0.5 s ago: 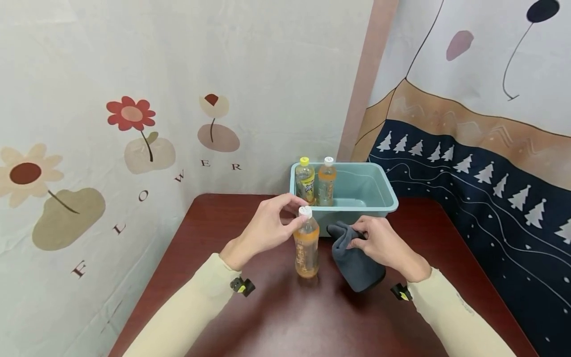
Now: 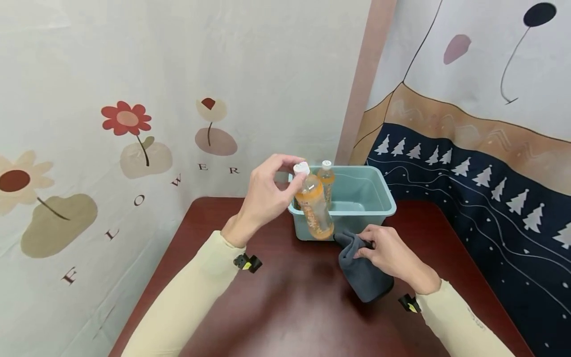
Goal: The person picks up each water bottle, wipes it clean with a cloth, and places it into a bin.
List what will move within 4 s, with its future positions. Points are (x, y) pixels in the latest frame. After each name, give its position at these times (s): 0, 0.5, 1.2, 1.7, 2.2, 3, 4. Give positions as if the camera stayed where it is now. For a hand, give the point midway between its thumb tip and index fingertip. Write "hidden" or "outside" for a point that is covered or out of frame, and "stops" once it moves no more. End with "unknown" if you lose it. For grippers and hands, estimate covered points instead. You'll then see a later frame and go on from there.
white-capped bottle with orange label: (313, 203) (337, 170) (351, 176) (344, 187) stops
dark gray cloth: (364, 270) (371, 272) (383, 273) (389, 274) (390, 276) (391, 273) (396, 278)
left hand: (297, 170) (325, 139) (346, 154) (344, 165) (342, 169) (337, 172) (279, 198)
right hand: (346, 251) (352, 252) (364, 253) (370, 255) (371, 255) (376, 253) (377, 258)

